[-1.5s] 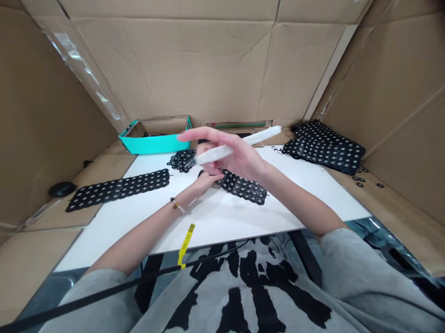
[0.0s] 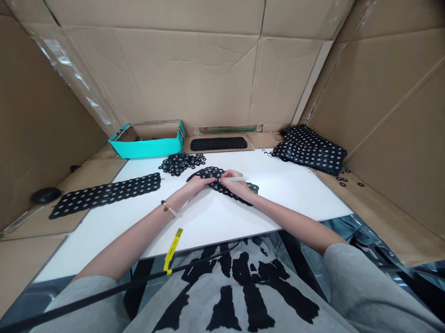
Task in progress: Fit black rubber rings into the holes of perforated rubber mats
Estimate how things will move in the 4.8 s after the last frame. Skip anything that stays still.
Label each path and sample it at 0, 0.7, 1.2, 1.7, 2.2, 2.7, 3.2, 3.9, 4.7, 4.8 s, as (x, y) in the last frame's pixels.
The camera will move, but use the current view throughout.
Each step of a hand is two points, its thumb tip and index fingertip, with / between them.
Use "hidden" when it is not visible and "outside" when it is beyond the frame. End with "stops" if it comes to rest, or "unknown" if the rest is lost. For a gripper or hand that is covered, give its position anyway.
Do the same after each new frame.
white pen-shaped tool: (233, 179) (234, 178) (237, 176) (242, 170) (241, 171) (240, 174) (240, 177) (237, 177) stops
left hand: (217, 180)/(213, 182) (216, 183)/(206, 188) (215, 183)/(207, 187) (221, 183)/(221, 176) (218, 178)/(217, 176) (219, 178)/(218, 177) (218, 178)/(217, 178) (216, 178)/(214, 180) (217, 179)/(203, 186) (216, 181)/(203, 186)
right hand: (223, 180)/(222, 180) (221, 182)/(222, 182) (223, 178)/(224, 179) (224, 170)/(228, 172) (225, 173)/(228, 174) (224, 175)/(228, 178) (223, 176)/(226, 179) (220, 177)/(225, 182) stops

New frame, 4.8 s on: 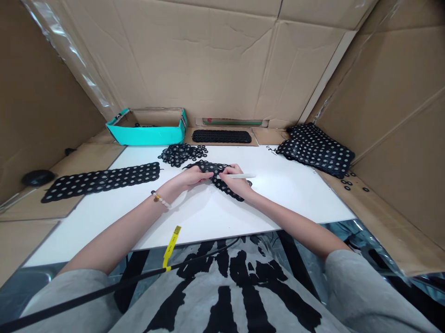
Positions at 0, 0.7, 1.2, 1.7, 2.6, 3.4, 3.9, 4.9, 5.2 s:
white pen-shaped tool: (237, 176) (243, 169) (243, 170) (237, 175) (239, 173) (244, 168) (246, 168) (239, 174) (245, 170)
left hand: (217, 175)/(203, 179) (222, 177)/(212, 184) (219, 173)/(212, 177) (219, 175)/(213, 179) (217, 179)/(204, 182) (221, 179)/(216, 177) (221, 174)/(216, 178) (220, 176)/(214, 180) (219, 177)/(209, 182)
right hand: (221, 174)/(223, 178) (224, 167)/(228, 172) (225, 169)/(227, 174) (223, 171)/(225, 176) (222, 172)/(225, 179) (226, 166)/(230, 172) (226, 167)/(231, 171) (224, 170)/(228, 176) (226, 167)/(230, 173)

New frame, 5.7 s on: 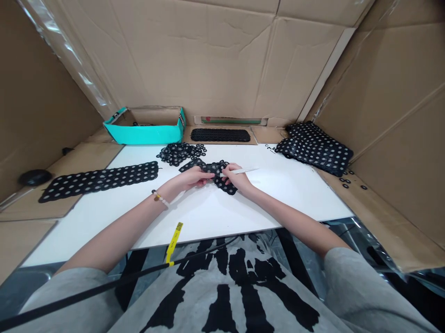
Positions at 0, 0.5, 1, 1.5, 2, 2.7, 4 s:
black perforated rubber mat: (212, 171) (211, 170) (211, 169) (213, 171) (208, 162) stops
left hand: (218, 177)/(209, 181) (220, 176)/(206, 181) (218, 175)/(210, 180) (223, 178)/(214, 180) (216, 164)/(212, 168) (219, 170)/(214, 174) (218, 174)/(209, 181)
right hand: (222, 169)/(227, 176) (219, 172)/(224, 178) (219, 171)/(224, 176) (223, 163)/(229, 169) (225, 163)/(226, 166) (225, 166)/(229, 173) (222, 169)/(226, 176)

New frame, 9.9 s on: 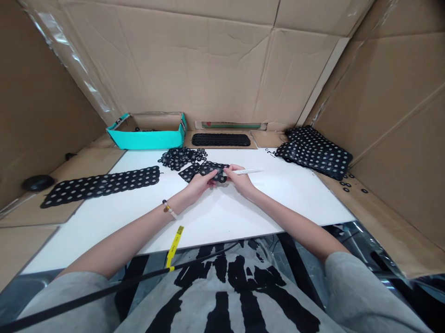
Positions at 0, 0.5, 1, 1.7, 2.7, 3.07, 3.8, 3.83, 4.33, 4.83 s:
white pen-shaped tool: (244, 172) (244, 172) (237, 176) (247, 170) (240, 176) (244, 172) (243, 175) (242, 175) (252, 156) hidden
black perforated rubber mat: (207, 169) (206, 171) (205, 171) (205, 171) (204, 171) (203, 170) (202, 171) (202, 172) (199, 171) (213, 177)
left hand: (219, 171)/(219, 175) (220, 176)/(217, 182) (219, 177)/(215, 184) (223, 176)/(220, 174) (221, 176)/(220, 176) (218, 172)/(218, 175) (220, 177)/(216, 182) (220, 177)/(216, 182) (216, 169)/(214, 173) (223, 207)/(221, 206)
right hand: (224, 168)/(230, 175) (225, 171)/(230, 177) (223, 173)/(229, 178) (226, 166)/(233, 173) (223, 172)/(228, 178) (224, 167)/(229, 174) (223, 171)/(229, 177) (223, 172)/(228, 177) (241, 162)/(238, 157) (226, 174)/(224, 171)

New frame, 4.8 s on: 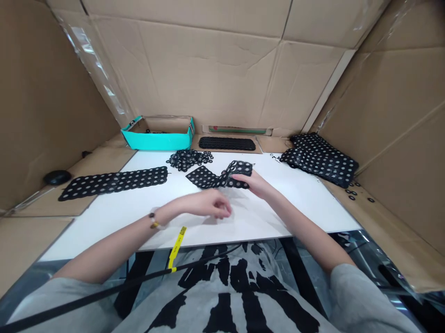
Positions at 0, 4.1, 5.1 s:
black perforated rubber mat: (220, 178) (207, 199) (207, 199)

